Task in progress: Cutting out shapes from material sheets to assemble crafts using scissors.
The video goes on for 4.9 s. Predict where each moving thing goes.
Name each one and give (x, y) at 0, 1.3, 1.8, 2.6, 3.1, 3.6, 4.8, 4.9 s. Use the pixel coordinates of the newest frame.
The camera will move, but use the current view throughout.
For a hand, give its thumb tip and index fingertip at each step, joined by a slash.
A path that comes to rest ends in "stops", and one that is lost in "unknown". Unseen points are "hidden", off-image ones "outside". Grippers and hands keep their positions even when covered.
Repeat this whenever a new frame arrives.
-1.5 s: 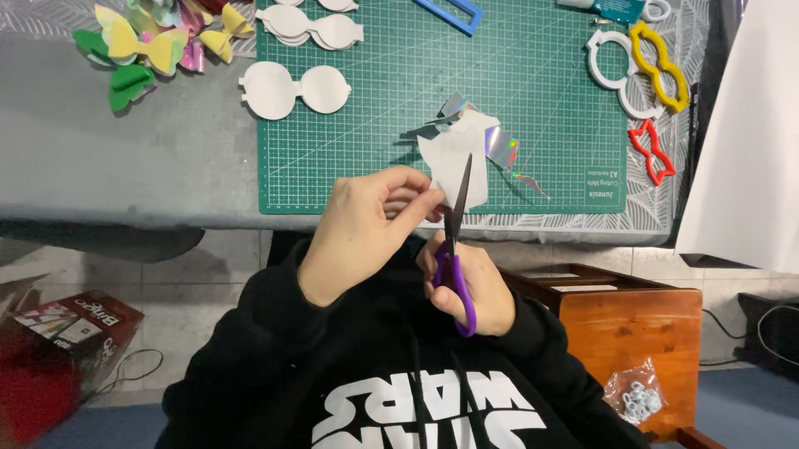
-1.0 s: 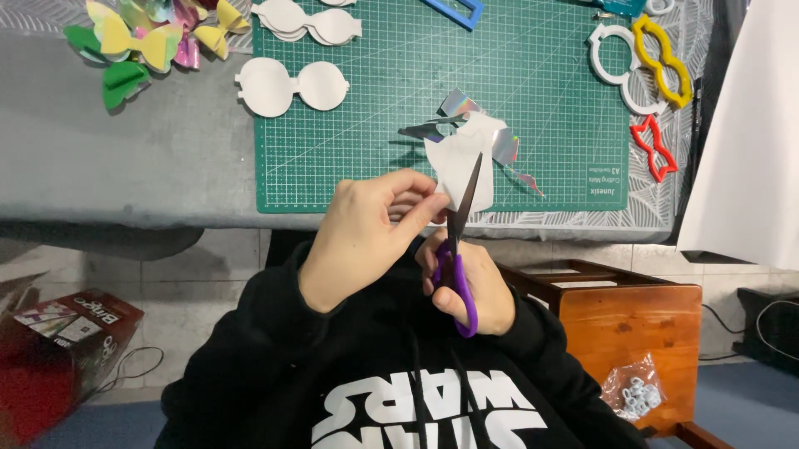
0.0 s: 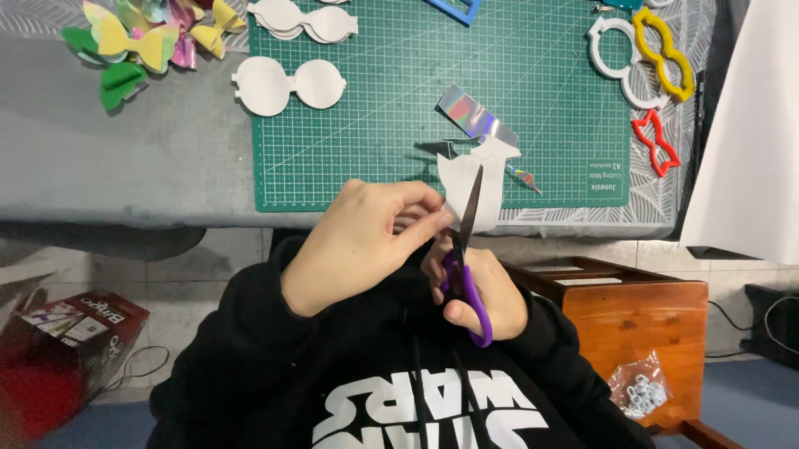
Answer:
white-backed holographic sheet: (476, 185) (480, 199) (483, 203) (480, 197) (479, 198) (480, 197) (491, 198) (493, 199)
left hand: (448, 217)/(441, 214) (445, 222)/(444, 215) (449, 228)/(447, 220) (447, 225)/(442, 219) (446, 213)/(441, 209) (449, 215)/(443, 213) (454, 201)/(451, 198) (456, 203)/(453, 199)
right hand: (450, 313)/(446, 285) (461, 316)/(472, 290) (466, 319)/(476, 291) (458, 314)/(482, 290) (435, 306)/(454, 283) stops

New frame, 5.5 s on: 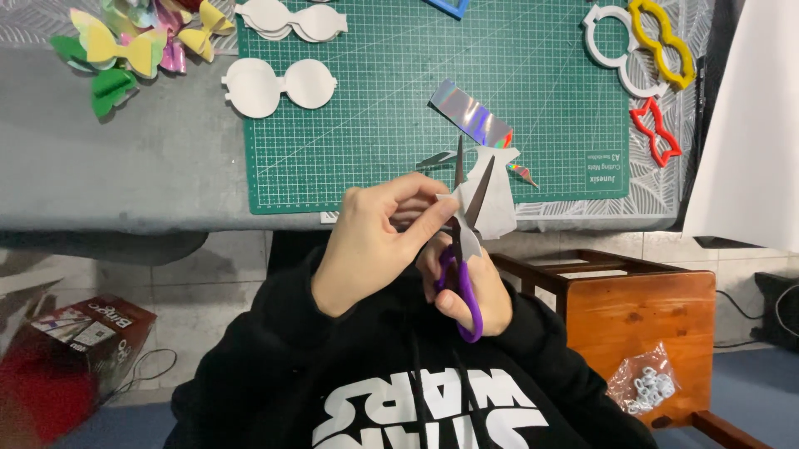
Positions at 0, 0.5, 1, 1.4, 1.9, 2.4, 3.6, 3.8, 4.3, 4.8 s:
purple-handled scissors: (459, 248) (459, 247) (463, 242) (461, 242) (462, 244) (457, 235) (488, 154) (496, 222) (472, 265) (467, 265)
white-backed holographic sheet: (489, 197) (486, 190) (487, 192) (484, 199) (479, 198) (473, 195) (451, 117) stops
small white bow-tail cutout: hidden hidden hidden hidden (450, 225) (440, 221) (417, 208) (407, 207) (411, 226) (416, 233)
left hand: (452, 206)/(450, 199) (451, 203)/(446, 197) (450, 204)/(447, 200) (446, 204)/(442, 202) (442, 205)/(436, 205) (436, 203)/(431, 202) (415, 217)/(414, 200) (407, 221)/(418, 206) (407, 243)/(428, 205) (415, 248)/(436, 212)
right hand: (437, 302)/(441, 278) (444, 298)/(440, 279) (450, 300)/(439, 274) (455, 295)/(450, 280) (452, 291)/(456, 285) (450, 280)/(456, 277) (449, 188)/(453, 186) (494, 275)/(495, 259) (483, 325)/(500, 289) (474, 324)/(491, 286)

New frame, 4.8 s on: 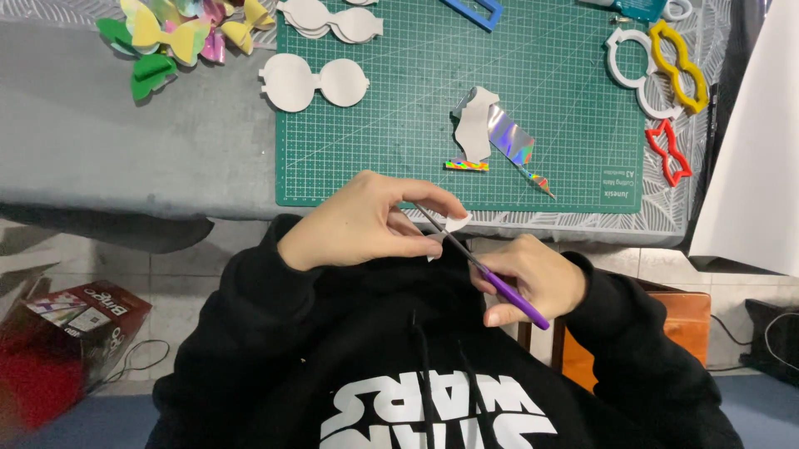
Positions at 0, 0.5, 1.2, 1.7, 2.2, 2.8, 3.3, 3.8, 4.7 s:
purple-handled scissors: (482, 268) (478, 265) (517, 249) (528, 243) (550, 228) (553, 164) (479, 242) (481, 235) (485, 247)
white-backed holographic sheet: (474, 123) (474, 123) (474, 123) (474, 123) (472, 120) (489, 144) (465, 135) (475, 152) (482, 162)
small white bow-tail cutout: (446, 232) (437, 215) (279, 81) (292, 66) stops
left hand: (437, 247)/(459, 214) (424, 232)/(445, 195) (283, 95)/(291, 65) (300, 63)/(292, 27) (476, 125)/(444, 114) (475, 163)/(465, 153) (463, 173)/(459, 174) (469, 191)/(462, 193) (472, 200)/(444, 211)
right hand: (487, 327)/(504, 290) (482, 320)/(503, 291) (498, 298)/(517, 269) (506, 294)/(523, 269) (510, 257)/(520, 254) (496, 184)/(500, 179) (463, 289)/(462, 270) (464, 287)/(460, 265) (463, 296)/(470, 276)

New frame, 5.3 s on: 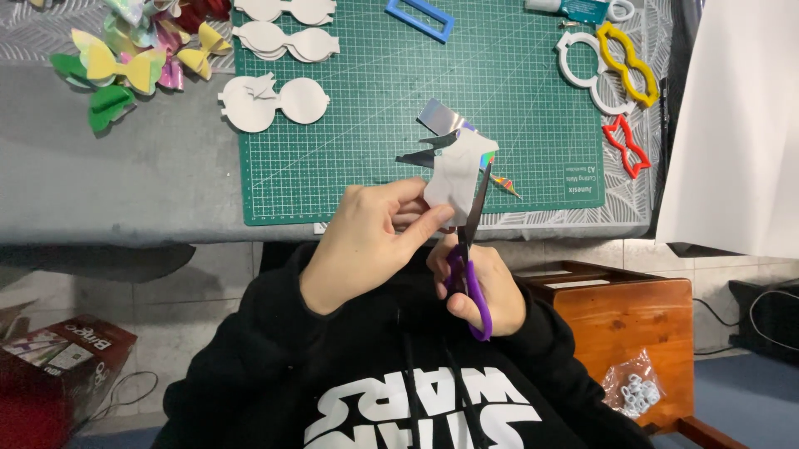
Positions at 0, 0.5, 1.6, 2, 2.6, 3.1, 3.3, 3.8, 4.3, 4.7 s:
white-backed holographic sheet: (457, 175) (455, 179) (461, 190) (463, 199) (462, 203) (459, 203) (460, 202) (464, 209) stops
left hand: (449, 212)/(432, 213) (446, 213)/(419, 217) (448, 219)/(432, 231) (448, 227)/(435, 238) (447, 229)/(423, 241) (449, 219)/(431, 223) (450, 212)/(441, 211) (453, 219)/(445, 218) stops
right hand: (453, 306)/(451, 279) (452, 307)/(462, 287) (459, 310)/(470, 290) (467, 313)/(469, 288) (463, 314)/(481, 293) (458, 313)/(479, 293) (455, 313)/(472, 293) (454, 310)/(452, 287) (448, 304)/(451, 283) (446, 300)/(454, 283)

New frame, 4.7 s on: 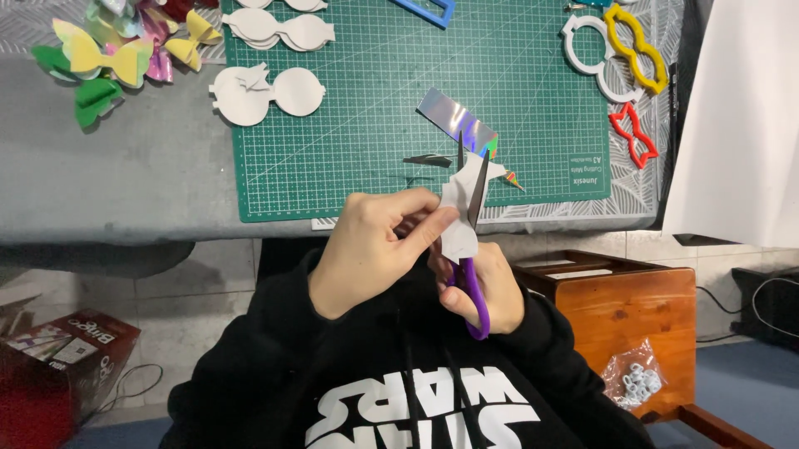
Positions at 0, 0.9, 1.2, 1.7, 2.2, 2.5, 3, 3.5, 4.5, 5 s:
white-backed holographic sheet: (463, 202) (458, 201) (440, 181) (462, 206) (461, 207) (459, 210) (465, 210) (466, 209) (460, 221) (457, 229)
left hand: (451, 216)/(443, 216) (450, 192)/(444, 196) (433, 174)/(430, 179) (453, 201)/(440, 201) (453, 199)/(438, 202) (452, 202)/(445, 202) (458, 203)/(443, 208) (456, 202)/(442, 209) (455, 212)/(447, 220) (455, 217)/(447, 230)
right hand: (445, 297)/(454, 278) (446, 302)/(435, 276) (445, 316)/(445, 295) (448, 302)/(437, 272) (448, 303)/(435, 272) (449, 303)/(441, 281) (447, 301)/(430, 264) (449, 297)/(427, 248) (456, 300)/(454, 291) (468, 304)/(448, 292)

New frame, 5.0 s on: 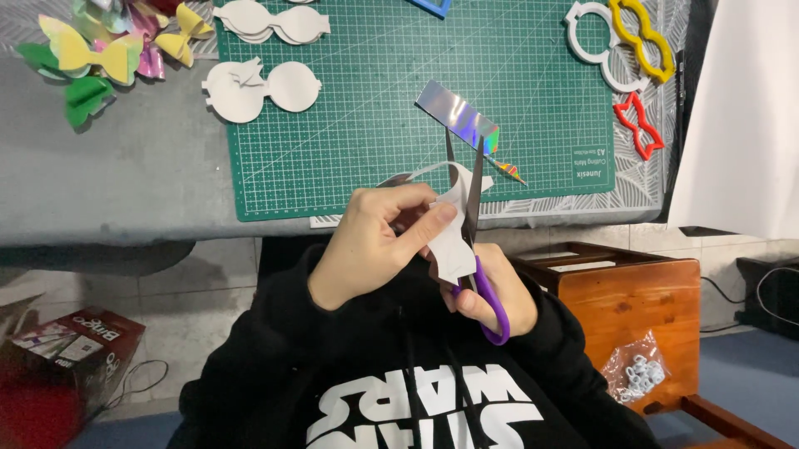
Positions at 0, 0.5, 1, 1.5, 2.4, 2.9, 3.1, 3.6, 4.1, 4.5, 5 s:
purple-handled scissors: (471, 249) (470, 249) (467, 253) (465, 246) (469, 237) (470, 239) (468, 238) (467, 233) (474, 236) (477, 237) (479, 243)
white-backed holographic sheet: (454, 224) (449, 214) (447, 219) (449, 204) (453, 217) (446, 224) (446, 224) (436, 189) (424, 194) (420, 198) (419, 200)
left hand: (452, 212)/(445, 225) (439, 175)/(437, 146) (449, 127)/(453, 113) (441, 114)/(439, 76) (453, 201)/(447, 201) (451, 203)/(443, 208) (453, 207)/(445, 209) (443, 197)/(445, 205) (437, 200)/(426, 209) (435, 203)/(426, 211) (435, 209)/(422, 219)
right hand: (467, 301)/(447, 288) (455, 300)/(455, 292) (451, 304)/(456, 295) (450, 297)/(447, 287) (456, 288)/(443, 276) (457, 290)/(462, 285) (448, 286)/(451, 279) (451, 287)/(453, 272) (478, 302)/(485, 275) (488, 303)/(499, 271) (481, 308)/(510, 279)

